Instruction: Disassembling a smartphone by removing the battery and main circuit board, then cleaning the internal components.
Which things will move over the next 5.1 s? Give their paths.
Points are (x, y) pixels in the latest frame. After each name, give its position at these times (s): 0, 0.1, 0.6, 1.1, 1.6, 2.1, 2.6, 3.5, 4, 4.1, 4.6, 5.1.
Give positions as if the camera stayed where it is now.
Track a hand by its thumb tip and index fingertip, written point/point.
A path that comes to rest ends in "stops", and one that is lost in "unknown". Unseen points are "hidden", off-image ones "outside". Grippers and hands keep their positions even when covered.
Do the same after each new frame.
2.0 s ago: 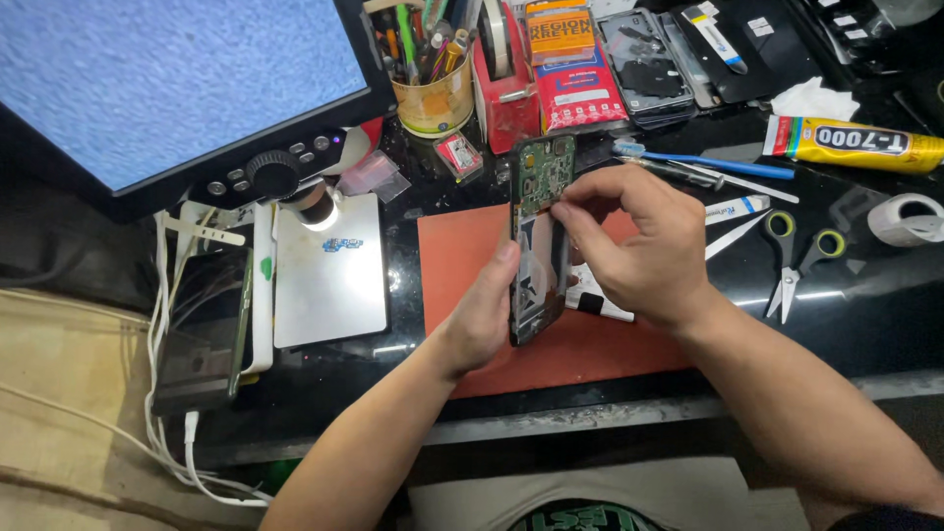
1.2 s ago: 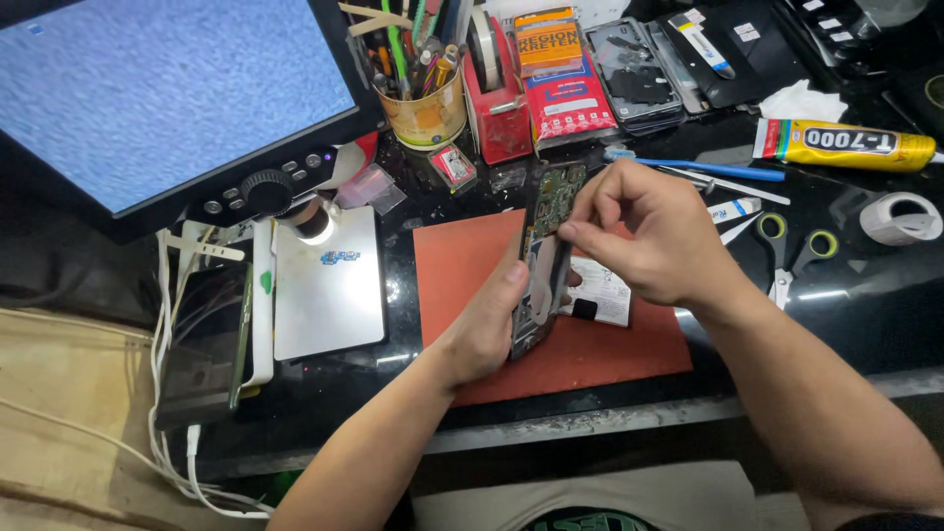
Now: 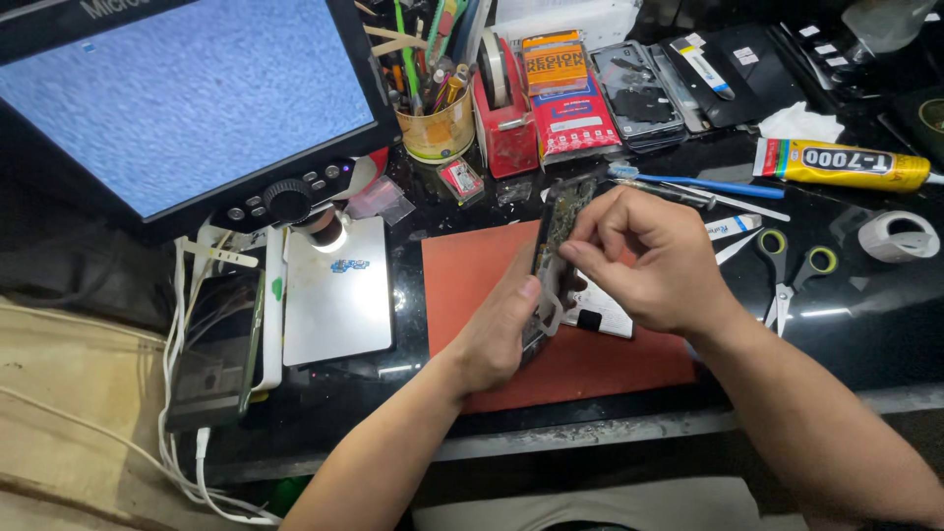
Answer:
opened smartphone chassis: (555, 268) (545, 266) (521, 274) (493, 257) (496, 249) (506, 256) (518, 267) (523, 270) (520, 268) (522, 267) (528, 265) (532, 265)
green main circuit board: (566, 212) (554, 205) (510, 219) (480, 200) (480, 195) (496, 202) (514, 214) (521, 218) (518, 215) (522, 216) (532, 226) (537, 228)
metal tweezers: (733, 202) (733, 202) (733, 202) (733, 202) (733, 202) (722, 137) (600, 205) (601, 219) (609, 202) (608, 202) (598, 210) (597, 212)
left hand: (539, 285)/(581, 240) (521, 296)/(577, 261) (515, 244)/(531, 212) (495, 224)/(521, 212) (503, 225)/(514, 208) (515, 232)/(539, 222) (530, 245)/(539, 231) (534, 247)/(538, 236) (534, 244)/(539, 237) (532, 246)/(543, 237) (535, 256)/(539, 243) (539, 263)/(538, 258)
right hand: (566, 246)/(608, 260) (562, 237)/(593, 240) (535, 259)/(525, 251) (634, 176)/(626, 167) (751, 195)/(737, 196) (749, 157)/(749, 147) (623, 220)/(615, 216) (607, 238)/(599, 228) (621, 221)/(616, 212) (618, 228)/(615, 216) (622, 230)/(621, 236) (629, 236)/(625, 241)

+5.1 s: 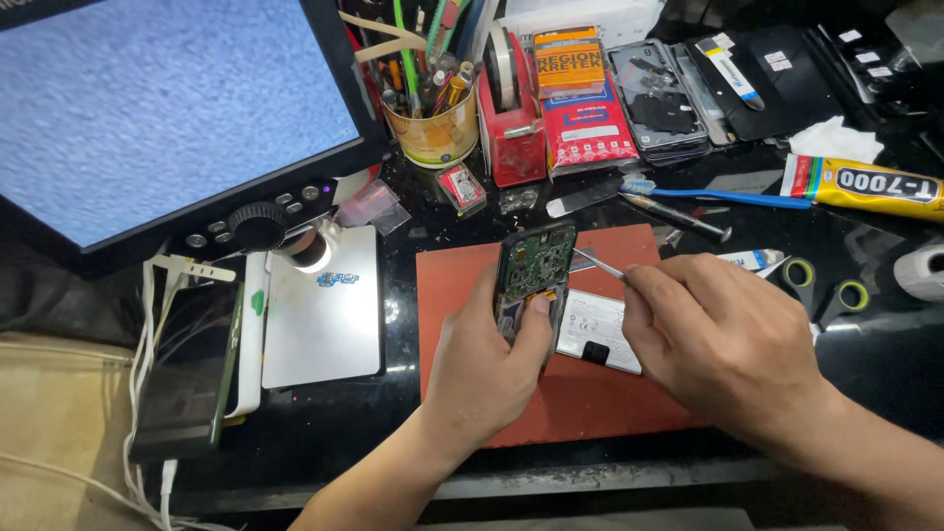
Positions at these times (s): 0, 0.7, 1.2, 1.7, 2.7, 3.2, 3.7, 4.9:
opened smartphone chassis: (531, 301) (535, 301) (533, 315) (526, 310) (529, 310) (515, 302) (526, 314) (492, 290)
green main circuit board: (538, 260) (543, 262) (537, 257) (529, 253) (659, 163) (604, 249) (608, 251) (590, 253)
metal tweezers: (611, 268) (612, 272) (629, 269) (656, 232) (670, 213) (656, 222) (651, 215) (601, 259)
left hand: (539, 300)/(538, 292) (545, 303)/(538, 299) (546, 297)/(554, 278) (542, 291)/(552, 265) (544, 285)/(560, 265) (527, 279)/(545, 263) (536, 287)/(561, 271) (435, 238)/(529, 244)
right hand: (642, 277)/(637, 283) (630, 278)/(632, 283) (634, 277)/(634, 273) (660, 256)/(657, 248) (673, 208)/(711, 151) (628, 274)/(629, 231) (632, 253)/(627, 213) (619, 274)/(621, 258)

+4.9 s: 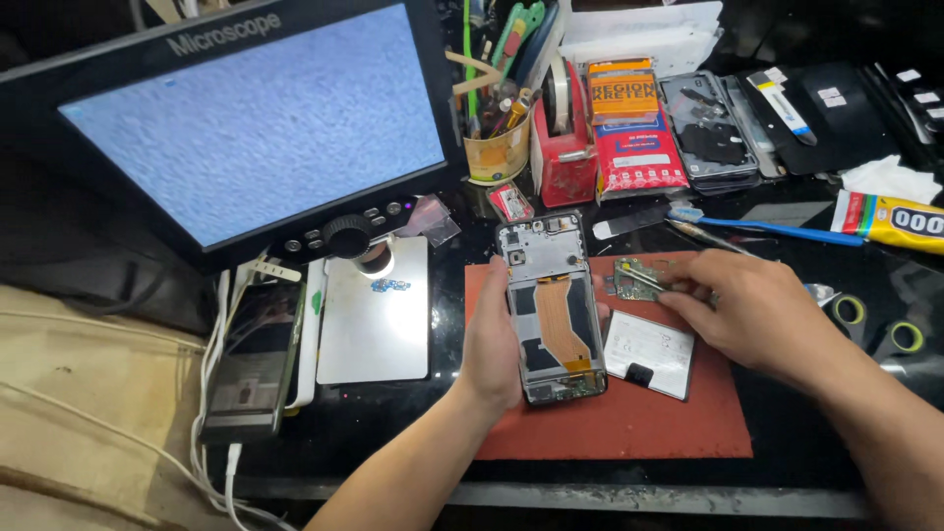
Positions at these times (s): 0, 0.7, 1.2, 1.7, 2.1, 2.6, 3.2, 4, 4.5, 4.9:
opened smartphone chassis: (550, 308) (537, 297) (543, 296) (551, 305) (550, 308) (545, 294) (536, 284) (512, 284) stops
green toothbrush: (470, 86) (471, 61) (471, 45) (672, 36) (695, 220) (671, 252) (579, 316) (520, 33) (496, 80) (488, 94)
left hand: (499, 256)/(588, 267) (485, 249)/(566, 249) (490, 251)/(575, 246) (491, 257)/(589, 259) (493, 260)/(598, 272) (490, 277)/(580, 252) (487, 287)/(566, 241) (450, 260)/(525, 230) stops
right hand: (668, 300)/(670, 284) (527, 47)/(527, 51) (526, 49)/(496, 19) (828, 7)/(826, 3) (697, 216)/(688, 204) (682, 274)/(663, 229) (606, 331)/(586, 301) outside/(541, 16) (509, 44)/(522, 44) (470, 86)/(515, 98)

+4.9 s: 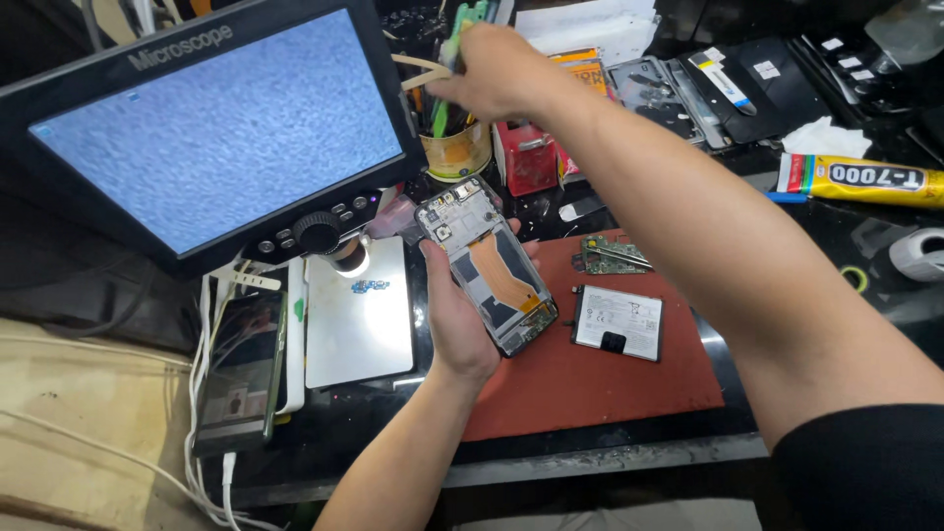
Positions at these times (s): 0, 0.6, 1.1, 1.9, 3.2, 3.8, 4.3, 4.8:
opened smartphone chassis: (487, 265) (486, 268) (501, 270) (517, 287) (532, 294) stops
blue toothbrush: (782, 198) (782, 198) (782, 198) (713, 181) (578, 254) (607, 234) (635, 218) (627, 233)
left hand: (424, 245)/(496, 215) (426, 247)/(497, 216) (438, 243)/(542, 237) (522, 256)/(556, 252) (543, 270)/(550, 246) stops
right hand: (428, 85)/(471, 93) (789, 423)/(739, 420) (696, 203)/(692, 181) (758, 187)/(753, 177) (616, 264)/(599, 249) (641, 242)/(633, 235) (665, 230)/(658, 224) (658, 252)/(646, 231)

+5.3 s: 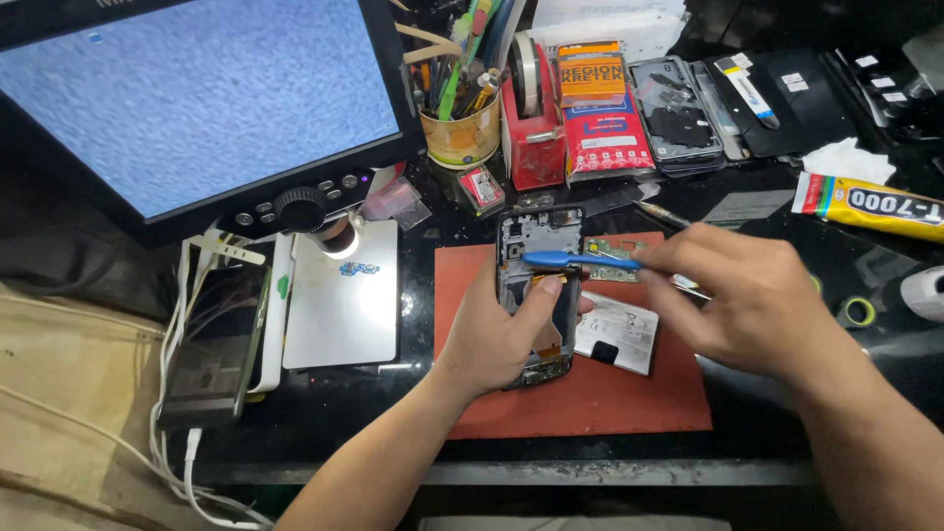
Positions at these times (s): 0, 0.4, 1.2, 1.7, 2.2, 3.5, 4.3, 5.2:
blue toothbrush: (614, 263) (639, 243) (677, 229) (661, 228) (663, 256) (611, 274) (635, 248) (712, 216)
left hand: (555, 276)/(565, 259) (548, 273)/(558, 253) (539, 268)/(546, 255) (541, 270)/(560, 257) (545, 274)/(562, 259) (550, 279)/(566, 259) (562, 286)/(575, 269) (554, 284)/(578, 268)
right hand: (634, 285)/(629, 269) (673, 263)/(670, 249) (709, 241)/(709, 230) (693, 237)/(692, 231) (698, 255)/(695, 248) (639, 270)/(643, 257) (659, 259)/(659, 246) (728, 233)/(734, 226)

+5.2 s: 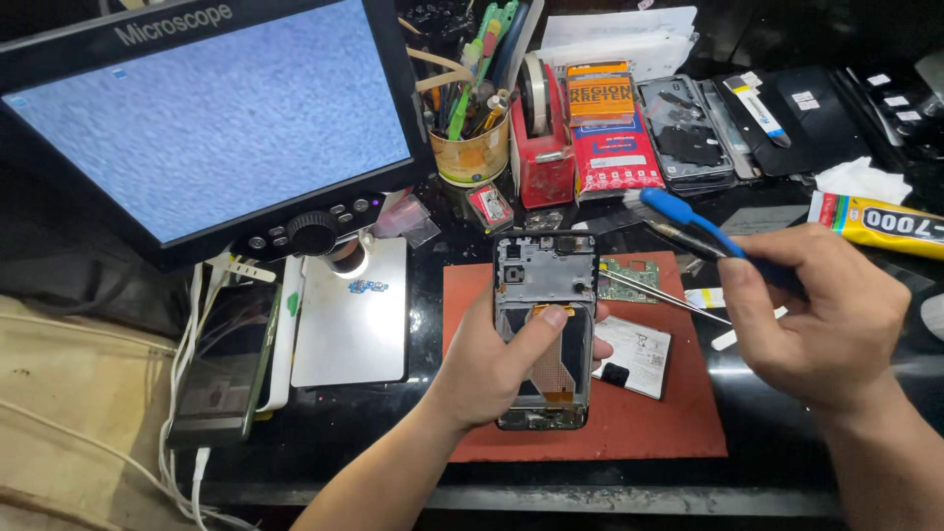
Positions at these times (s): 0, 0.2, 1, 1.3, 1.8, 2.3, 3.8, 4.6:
opened smartphone chassis: (544, 330) (540, 327) (537, 320) (530, 321) (530, 320) (534, 320) (545, 348) (482, 290)
blue toothbrush: (723, 240) (713, 247) (685, 244) (681, 239) (665, 245) (718, 209) (710, 232) (648, 275)
left hand: (562, 309)/(586, 291) (560, 304)/(584, 286) (558, 301)/(569, 284) (549, 294)/(575, 286) (546, 290)/(570, 280) (553, 294)/(572, 283) (560, 325)/(584, 307) (482, 256)/(504, 237)
right hand: (739, 257)/(745, 250) (729, 262)/(735, 250) (706, 260)/(711, 247) (711, 246)/(714, 236) (691, 250)/(693, 239) (756, 224)/(751, 211) (736, 241)/(736, 226) (670, 282)/(657, 266)

